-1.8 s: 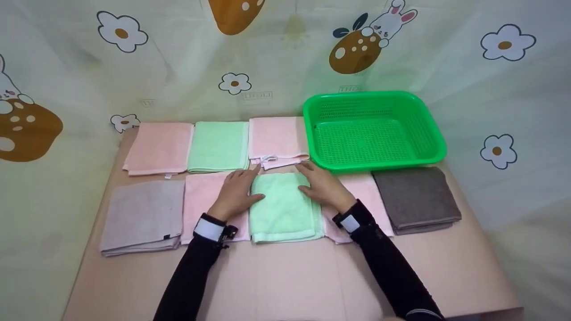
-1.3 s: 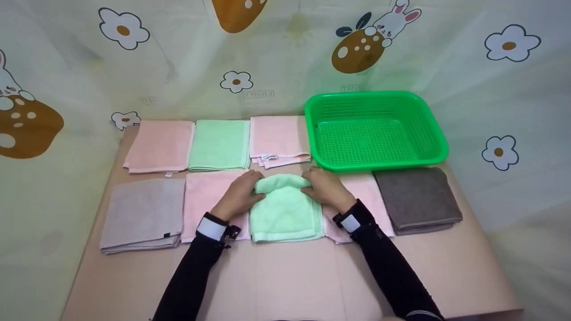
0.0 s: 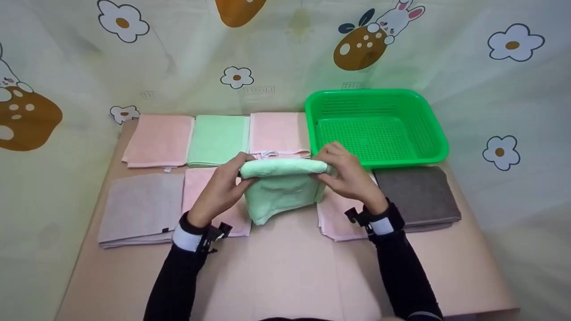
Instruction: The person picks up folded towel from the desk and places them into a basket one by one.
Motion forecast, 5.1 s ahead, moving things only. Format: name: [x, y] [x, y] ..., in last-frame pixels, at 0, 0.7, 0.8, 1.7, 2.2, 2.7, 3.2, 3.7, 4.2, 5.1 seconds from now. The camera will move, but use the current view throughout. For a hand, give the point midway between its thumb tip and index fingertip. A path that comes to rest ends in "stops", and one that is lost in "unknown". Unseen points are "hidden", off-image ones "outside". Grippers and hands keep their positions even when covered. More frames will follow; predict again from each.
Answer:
light green folded towel: [284, 185] [292, 168] [293, 168] [342, 131] [355, 115] [350, 129] [345, 138] stops
left hand: [256, 174] [255, 147] [257, 145] [312, 117] [328, 110] [327, 122] [321, 137] [317, 146] [319, 146] [333, 133]
right hand: [307, 174] [316, 140] [316, 139] [363, 104] [377, 94] [359, 122] [354, 138] [352, 142] [353, 142] [352, 132]

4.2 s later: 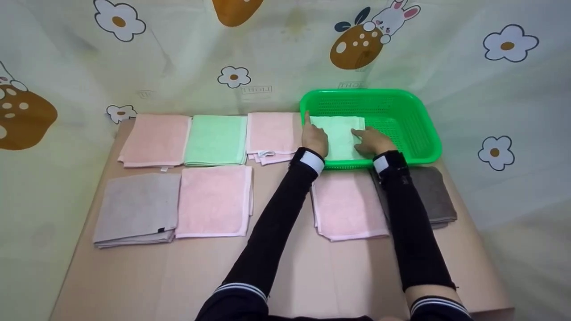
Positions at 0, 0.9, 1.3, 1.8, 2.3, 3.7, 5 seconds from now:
pink folded towel: [214, 202] [214, 202] [214, 202] [214, 202] [215, 201] [277, 201] [279, 201]
left hand: [316, 144] [331, 131] [319, 137] [194, 166] [190, 185] [255, 187] [264, 195]
right hand: [350, 140] [349, 130] [345, 157] stops

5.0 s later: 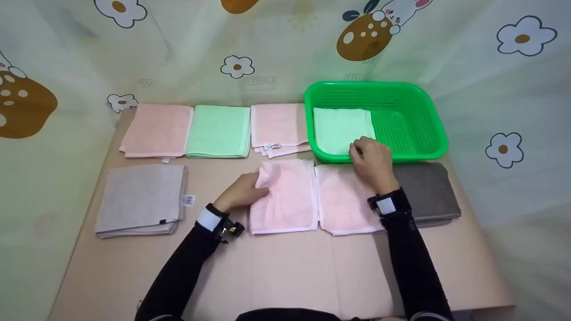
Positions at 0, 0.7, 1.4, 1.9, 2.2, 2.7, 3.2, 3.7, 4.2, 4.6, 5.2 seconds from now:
pink folded towel: [284, 197] [284, 197] [284, 197] [284, 198] [283, 198] [283, 194] [283, 182] [311, 136] [349, 112] [351, 125] [345, 128]
left hand: [266, 188] [267, 186] [268, 186] [267, 186] [268, 187] [266, 182] [264, 167] [287, 123] [326, 111] [328, 125] [320, 134]
right hand: [352, 154] [306, 167] [302, 186] [299, 179] [296, 180] [296, 177] [299, 164] [334, 121] [368, 107] [360, 126] [357, 134]

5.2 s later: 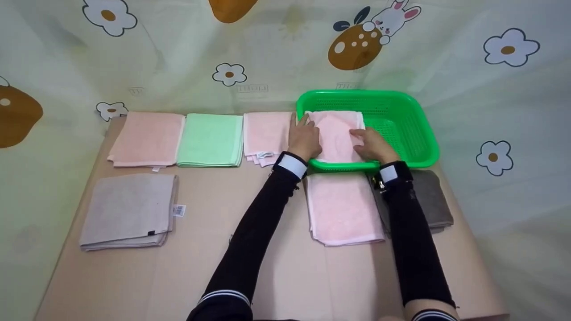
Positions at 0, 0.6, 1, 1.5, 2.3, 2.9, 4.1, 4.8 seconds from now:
light gray folded towel: [129, 210] [129, 210] [129, 210] [129, 210] [136, 208] [165, 207] [270, 205] [271, 206]
left hand: [313, 142] [314, 147] [313, 147] [317, 130] [116, 190] [140, 212] [247, 202] [253, 201]
right hand: [350, 142] [350, 143] [350, 143] [354, 138] [349, 156] [349, 155] [348, 155] [284, 180]

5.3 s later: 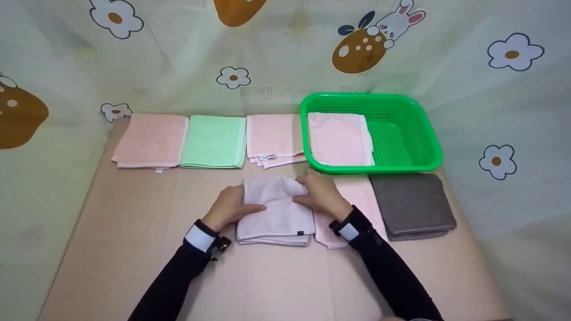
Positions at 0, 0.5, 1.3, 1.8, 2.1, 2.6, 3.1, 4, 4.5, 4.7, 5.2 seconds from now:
light gray folded towel: [275, 210] [275, 211] [276, 191] [281, 180] [300, 161] [342, 129] [353, 127] [339, 136] stops
left hand: [256, 203] [256, 206] [253, 186] [252, 175] [268, 157] [306, 136] [326, 136] [321, 145] [321, 147] [321, 146] [317, 127]
right hand: [292, 197] [293, 196] [297, 164] [315, 149] [339, 133] [375, 126] [384, 121] [355, 141] stops

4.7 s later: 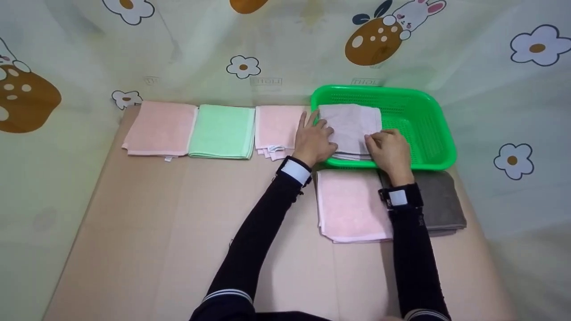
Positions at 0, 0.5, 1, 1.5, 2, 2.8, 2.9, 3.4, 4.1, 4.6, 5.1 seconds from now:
peach-pink folded towel: [161, 128] [161, 128] [161, 128] [166, 127] [164, 129] [156, 163] [155, 169] [157, 194] [233, 194] [280, 193] [286, 194]
left hand: [330, 140] [327, 120] [198, 98] [162, 136] [161, 139] [151, 175] [149, 180] [147, 202] [224, 199] [273, 197] [278, 198]

